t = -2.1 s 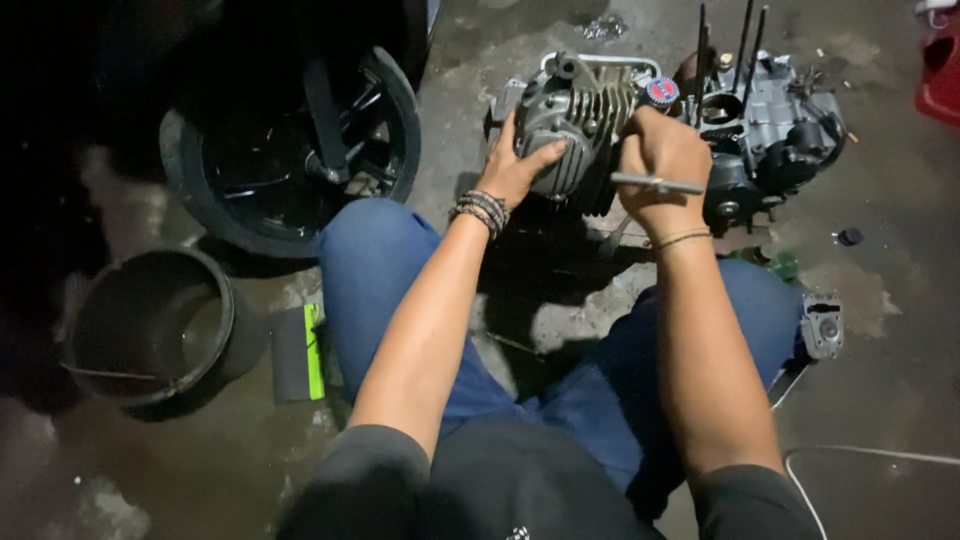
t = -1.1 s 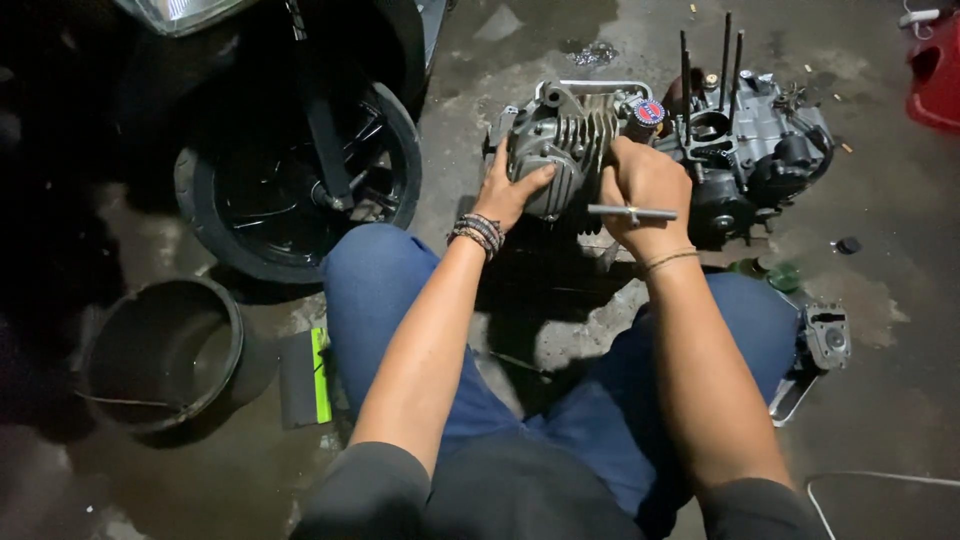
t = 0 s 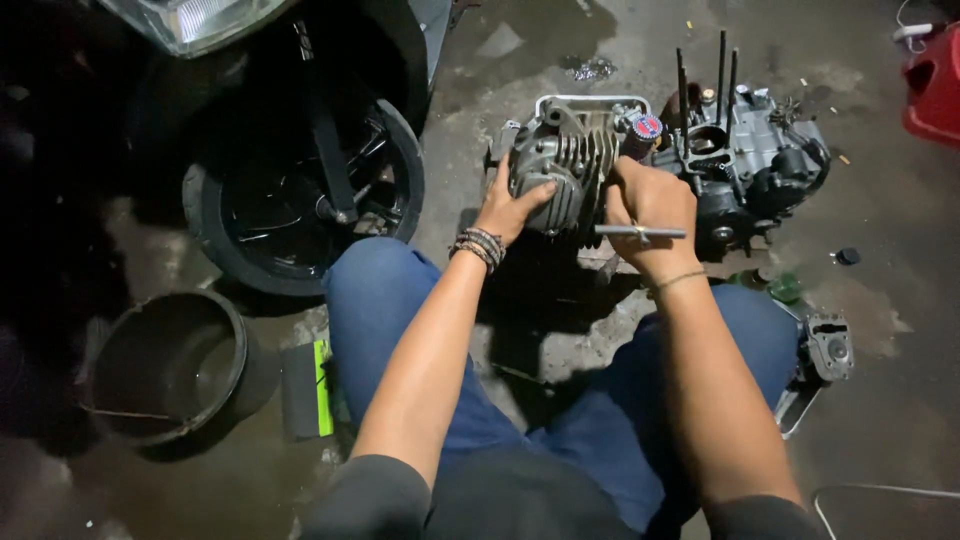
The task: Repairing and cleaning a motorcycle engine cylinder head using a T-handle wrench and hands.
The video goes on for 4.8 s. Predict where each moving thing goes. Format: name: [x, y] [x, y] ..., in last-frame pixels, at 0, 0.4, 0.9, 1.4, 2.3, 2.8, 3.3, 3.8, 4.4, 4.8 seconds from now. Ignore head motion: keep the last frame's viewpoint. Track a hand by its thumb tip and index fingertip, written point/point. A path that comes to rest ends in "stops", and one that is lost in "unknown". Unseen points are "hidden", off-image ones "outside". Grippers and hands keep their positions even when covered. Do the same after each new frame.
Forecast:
metal T-handle wrench: [636, 222] [625, 219] [639, 217] [652, 216] [688, 236] [625, 207] [624, 203] [653, 228] [643, 213] [637, 222]
right hand: [621, 188]/[623, 194] [612, 187]/[613, 189] [622, 186]/[627, 190] [629, 188]/[627, 193] [660, 199]/[642, 206] [614, 178]/[613, 185] [607, 173]/[614, 181] [625, 196]/[624, 199] [620, 181]/[614, 184] [619, 190]/[618, 195]

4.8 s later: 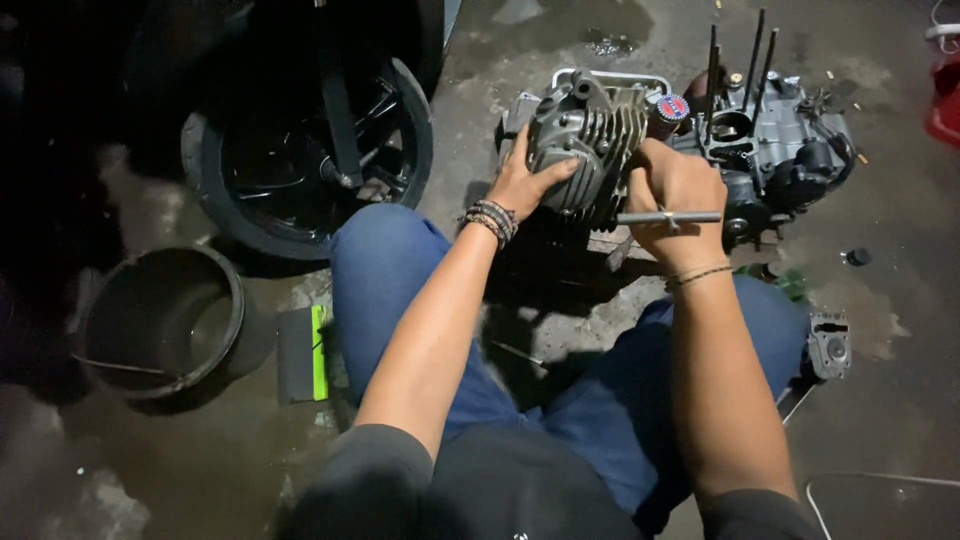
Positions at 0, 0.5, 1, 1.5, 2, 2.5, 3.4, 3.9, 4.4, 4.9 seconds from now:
finned metal cylinder head: [586, 147] [581, 147] [580, 154] [576, 148] [572, 148] [576, 145] [536, 143] [547, 156] stops
metal T-handle wrench: [662, 208] [685, 220] [729, 225] [656, 196] [653, 181] [676, 169] [589, 89] [640, 86] [672, 96] [684, 112]
left hand: [593, 163]/[537, 118] [588, 159]/[534, 119] [583, 164]/[532, 124] [581, 158]/[528, 122] [583, 152]/[529, 121] [571, 151]/[523, 99] [531, 95]/[524, 122] [524, 115]/[525, 118] [506, 115]/[520, 112] [495, 127]/[509, 116]
right hand: [645, 173]/[643, 178] [658, 184]/[643, 188] [699, 191]/[672, 197] [641, 166]/[633, 168] [640, 149]/[630, 154] [655, 140]/[645, 150] [586, 86]/[586, 93] [589, 64]/[606, 74] [639, 85]/[629, 72] [657, 97]/[651, 79]

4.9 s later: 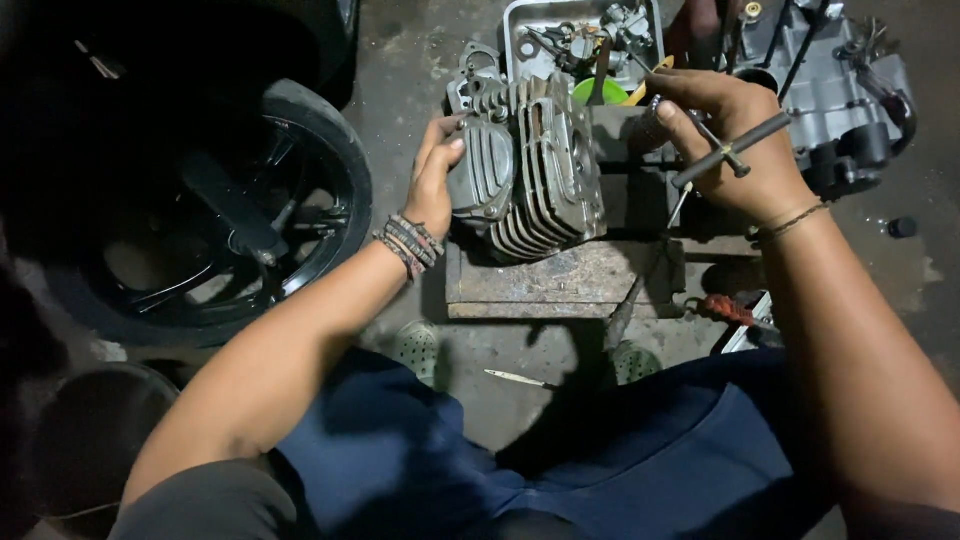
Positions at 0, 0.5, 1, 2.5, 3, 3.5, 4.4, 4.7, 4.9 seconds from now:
finned metal cylinder head: [525, 168] [546, 176] [575, 186] [592, 161] [582, 163] [586, 170] [579, 168] [577, 180] [582, 176]
metal T-handle wrench: [705, 135] [736, 197] [707, 267] [743, 250] [711, 225] [718, 215] [743, 167] [754, 157] [763, 166]
left hand: [451, 148]/[469, 122] [486, 177]/[479, 155] [546, 154]/[472, 124] [597, 192]/[579, 88] [597, 193]/[585, 99] [597, 200]/[584, 109] [595, 189]/[575, 108] [593, 200]/[578, 123] [596, 196]/[580, 122]
right hand: [666, 115]/[658, 81] [671, 148]/[662, 119] [695, 214]/[682, 165] [700, 170]/[686, 124] [674, 165]/[647, 146] [665, 154]/[643, 140] [697, 83]/[663, 72] [693, 87]/[657, 68] [714, 89]/[683, 58]

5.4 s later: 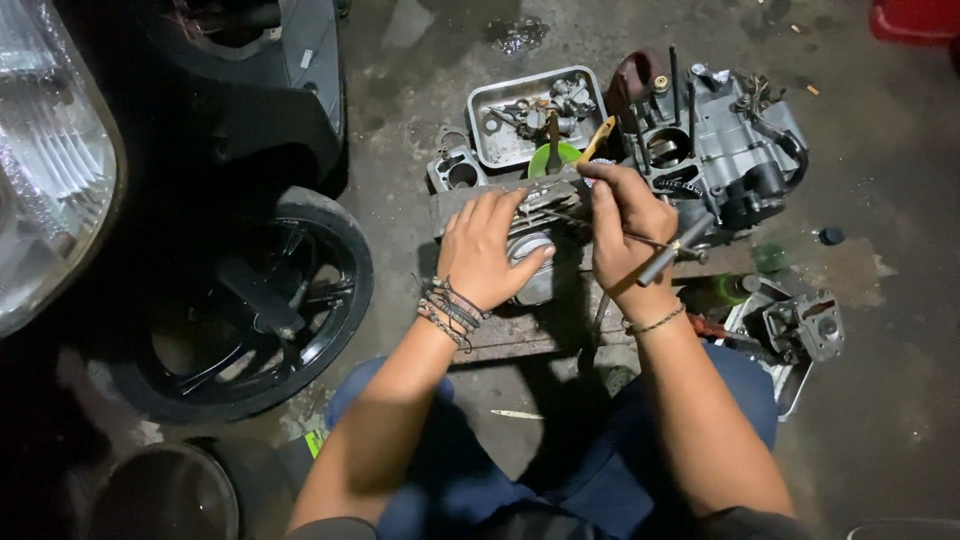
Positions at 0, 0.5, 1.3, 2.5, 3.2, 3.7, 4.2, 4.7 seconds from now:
metal T-handle wrench: [657, 245] [645, 265] [660, 252] [633, 263] [639, 254] [634, 250] [646, 243] [637, 246]
right hand: [605, 184]/[580, 167] [595, 196]/[572, 190] [618, 185]/[593, 178] [588, 193]/[576, 182] [587, 188]/[567, 181] [584, 188]/[562, 183] [606, 180]/[581, 180] [595, 183]/[574, 182]

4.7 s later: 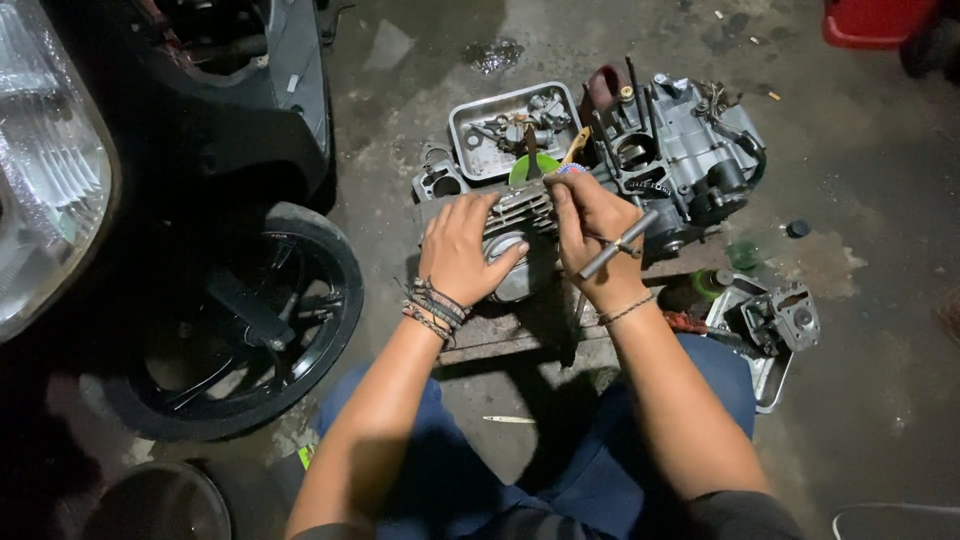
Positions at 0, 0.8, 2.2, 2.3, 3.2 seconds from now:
metal T-handle wrench: [606, 241] [612, 235] [621, 234] [621, 231] [614, 220]

